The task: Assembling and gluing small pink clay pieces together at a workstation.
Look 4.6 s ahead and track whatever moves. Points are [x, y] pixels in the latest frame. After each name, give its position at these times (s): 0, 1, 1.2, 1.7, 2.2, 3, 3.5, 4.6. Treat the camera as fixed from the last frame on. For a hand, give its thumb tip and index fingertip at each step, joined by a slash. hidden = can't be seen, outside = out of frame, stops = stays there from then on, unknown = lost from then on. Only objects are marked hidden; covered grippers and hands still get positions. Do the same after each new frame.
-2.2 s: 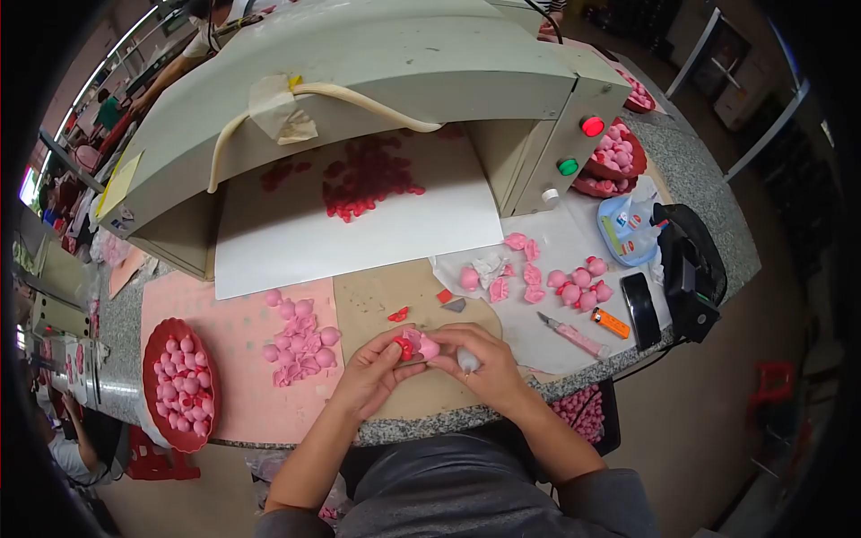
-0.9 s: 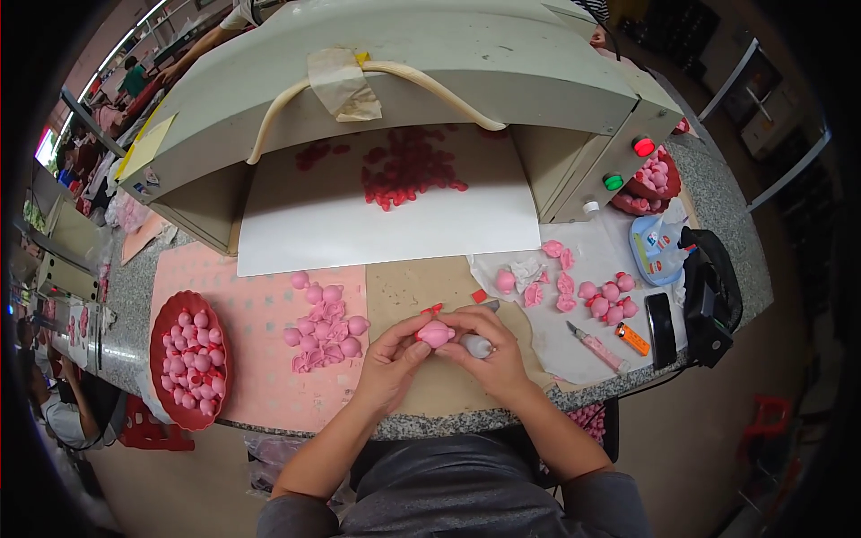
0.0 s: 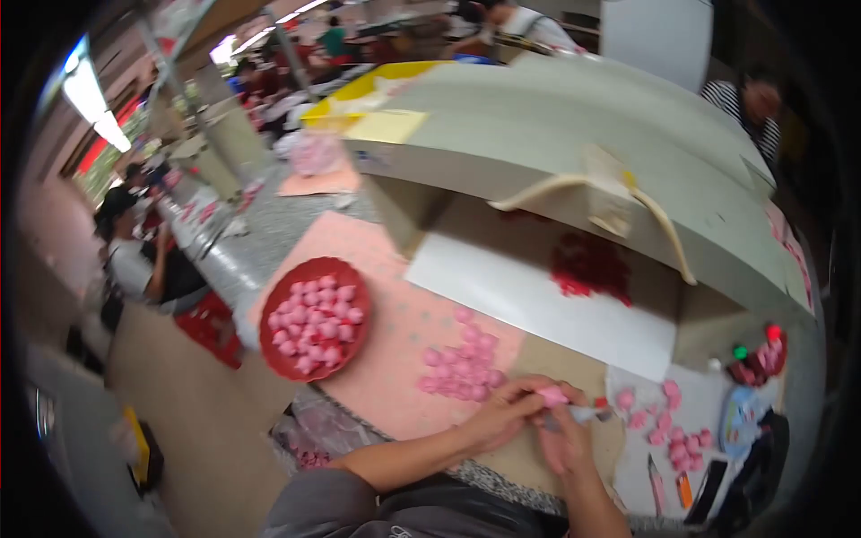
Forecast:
small translucent glue bottle: [581, 413] [575, 409] [582, 410] [581, 415] [581, 417] [563, 419] [558, 411] [578, 418]
round pink figure with red feet: [552, 397] [549, 387] [555, 386] [555, 395] [554, 397] [567, 387] [551, 383] [550, 398]
left hand: [532, 400]/[544, 384] [544, 392]/[549, 366] [545, 401]/[550, 373] [546, 406]/[553, 382] unknown
right hand: [555, 409]/[558, 390] [548, 400]/[554, 376] [556, 400]/[558, 378] [551, 407]/[558, 383] [552, 410]/[559, 386] [580, 395]/[568, 373] [565, 395]/[557, 376] [551, 407]/[555, 384]

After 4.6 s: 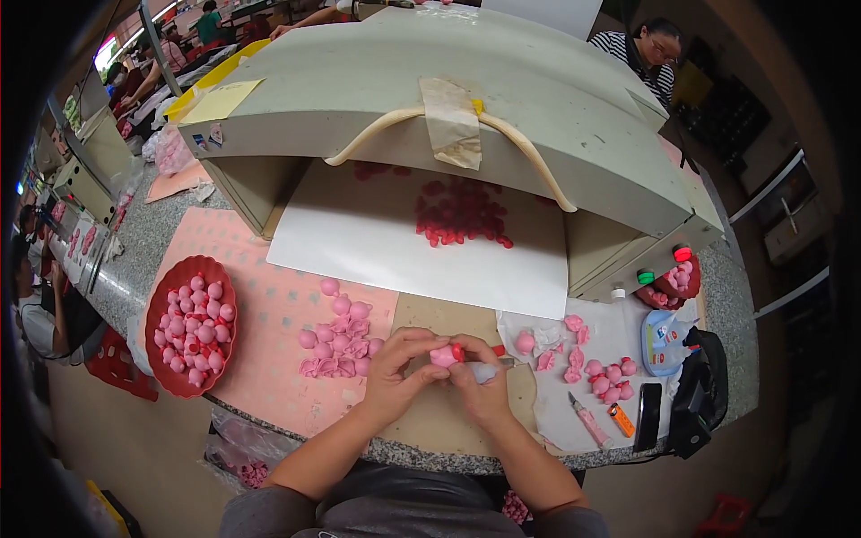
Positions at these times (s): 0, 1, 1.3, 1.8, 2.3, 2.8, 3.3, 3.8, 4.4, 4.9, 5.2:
small translucent glue bottle: [483, 371] [477, 361] [472, 362] [461, 362] [481, 357] [471, 361] [456, 358] [443, 247] [461, 352] [477, 338] [466, 355]
round pink figure with red feet: [445, 355] [443, 342] [441, 340] [425, 345] [183, 311] hidden hidden hidden hidden hidden hidden
small red feet piece: hidden hidden hidden hidden [445, 356] [445, 356] [445, 356] [445, 356] [440, 345] [447, 335] [429, 346]
hollow pink half shell: hidden hidden hidden hidden hidden hidden hidden [366, 344] [396, 326] [398, 335] [399, 372]
small red feet piece: hidden hidden hidden hidden hidden hidden hidden [435, 234] [435, 263] stops
left hand: [443, 373]/[442, 341] [428, 350]/[435, 328] [429, 345]/[436, 326] [431, 350]/[435, 325] [202, 323]/[190, 307] [253, 284]/[242, 254] [431, 254]/[436, 235] [374, 352]/[372, 335] [388, 331]/[399, 306] [386, 328]/[403, 318] [414, 346]/[422, 354]
right hand: [449, 365]/[449, 339] [462, 348]/[451, 328] [452, 348]/[441, 328] [437, 357]/[445, 324] [454, 349]/[453, 329] [445, 355]/[447, 336] [432, 351]/[432, 341] [444, 251]/[447, 235] [444, 357]/[442, 339] [454, 333]/[450, 320] [434, 348]/[437, 331]

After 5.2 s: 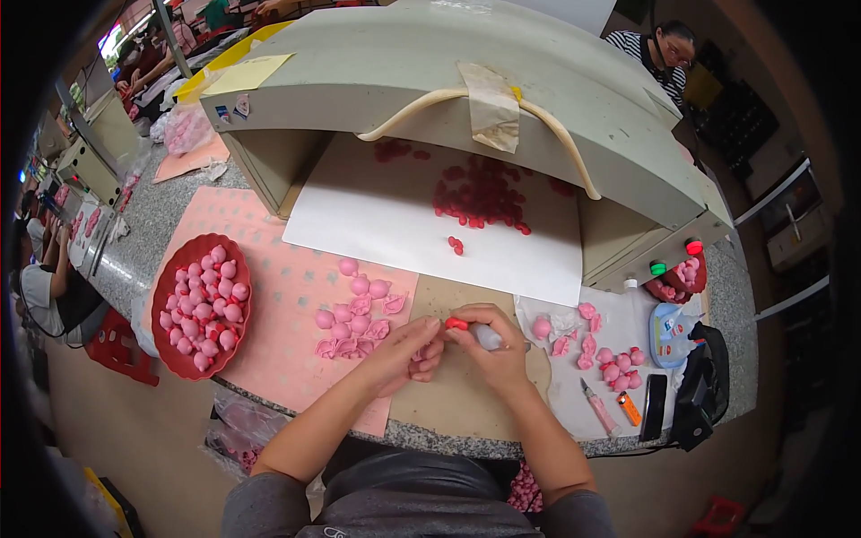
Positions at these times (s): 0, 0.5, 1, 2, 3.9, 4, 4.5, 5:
small translucent glue bottle: [487, 336] [484, 335] [491, 333] [486, 333] [470, 341] [474, 343] [475, 349] [509, 313]
small red feet piece: [456, 324] [450, 332] [463, 325] [460, 323] [453, 331] [465, 326] [442, 318] [430, 323]
hollow pink half shell: [420, 352] [418, 348] [412, 320] [437, 326] [435, 338] [443, 331] [432, 302] [449, 307]
left hand: [436, 327]/[443, 335] [430, 322]/[441, 325] [400, 307]/[421, 292] [437, 331]/[444, 307] [430, 336]/[448, 325] [433, 338]/[443, 316] [424, 316]/[432, 290] [422, 307]/[448, 290]
right hand: [456, 329]/[459, 312] [456, 330]/[452, 321] [467, 329]/[458, 313] [456, 330]/[450, 318] [443, 344]/[436, 340] [451, 337]/[441, 336] [467, 323]/[448, 332] [491, 322]/[493, 310]

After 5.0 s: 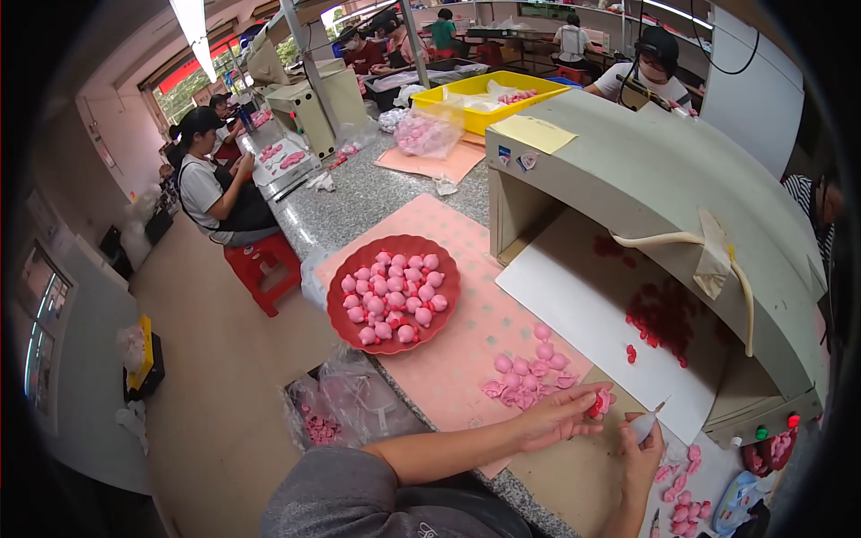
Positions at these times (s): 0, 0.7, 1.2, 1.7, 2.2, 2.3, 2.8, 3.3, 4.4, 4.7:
small translucent glue bottle: [642, 426] [675, 425] [667, 461] [647, 501] [652, 498] [650, 495] [641, 504] [647, 494] [667, 431] [659, 442]
small red feet piece: [595, 406] [599, 400] [525, 431] [545, 451] [547, 453] [543, 451] [554, 433] [555, 429] [594, 415] [588, 422]
hollow pink half shell: [604, 401] [609, 399] [536, 432] [552, 448] [557, 449] [551, 443] [558, 426] [559, 423] [604, 418] [595, 423]
left hand: [587, 391]/[609, 387] [593, 388]/[615, 391] [522, 421]/[551, 425] [540, 438]/[559, 443] [542, 442]/[569, 438] [537, 439]/[565, 435] [543, 421]/[567, 420] [545, 416]/[565, 417] [589, 405]/[605, 417] [583, 409]/[599, 420]
right hand: [625, 428]/[630, 419] [693, 431]/[673, 420] [689, 462]/[664, 451] [668, 500]/[638, 502] [668, 502]/[643, 500] [666, 501]/[641, 496] [667, 508]/[656, 478] [666, 499]/[646, 481] [683, 428]/[659, 426] [666, 444]/[652, 442]

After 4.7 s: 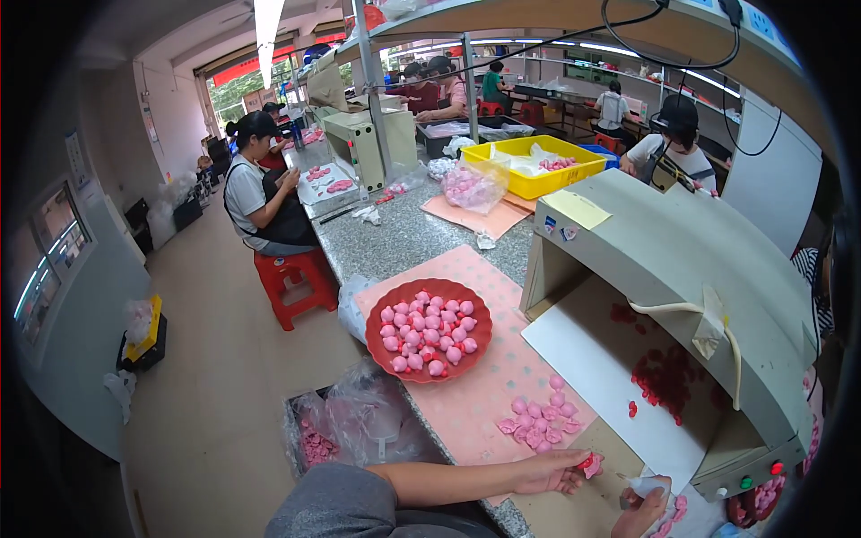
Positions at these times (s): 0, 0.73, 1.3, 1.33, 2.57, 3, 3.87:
small translucent glue bottle: [650, 487] [649, 498] [625, 491] [625, 491] stops
hollow pink half shell: [593, 465] [595, 473] [579, 470] stops
right hand: [656, 488]/[643, 488] [655, 500]/[649, 495] [619, 491]/[630, 488] [617, 490]/[630, 488] [604, 486]/[621, 487] stops

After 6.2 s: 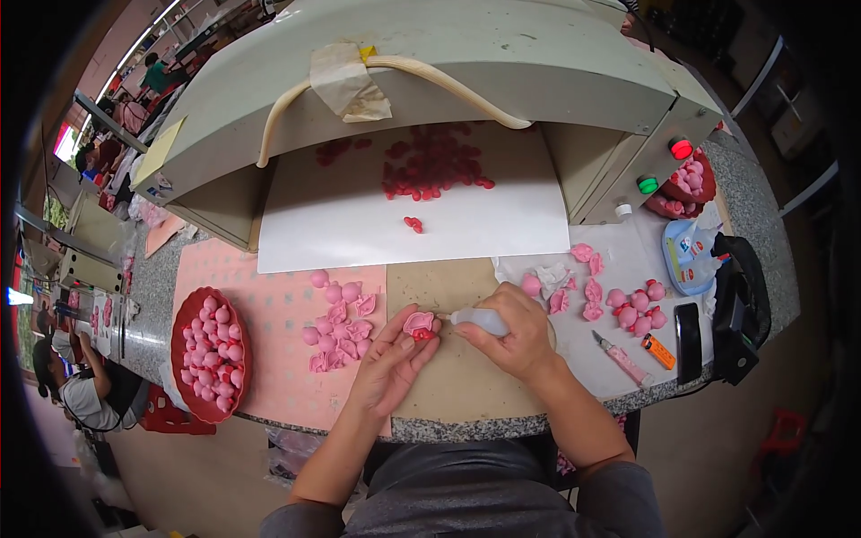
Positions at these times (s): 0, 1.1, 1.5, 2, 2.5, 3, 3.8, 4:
small translucent glue bottle: [480, 321] [478, 325] [477, 327] [472, 328] [584, 281] [571, 323] [535, 362] [533, 359]
small red feet piece: [421, 334] [421, 333] [419, 331] [421, 331] [407, 331] [393, 329] [407, 334] [415, 336]
left hand: [410, 339]/[414, 307] [409, 339]/[413, 306] [408, 338]/[412, 305] [408, 338]/[413, 306] [390, 330]/[409, 308] [376, 322]/[406, 307] [389, 329]/[414, 308] [403, 335]/[421, 311]
right hand: [459, 331]/[478, 315] [454, 334]/[480, 323] [456, 338]/[479, 322] [451, 340]/[475, 326] [565, 294]/[583, 276] [557, 320]/[569, 302] [517, 353]/[516, 333] [517, 359]/[515, 335]

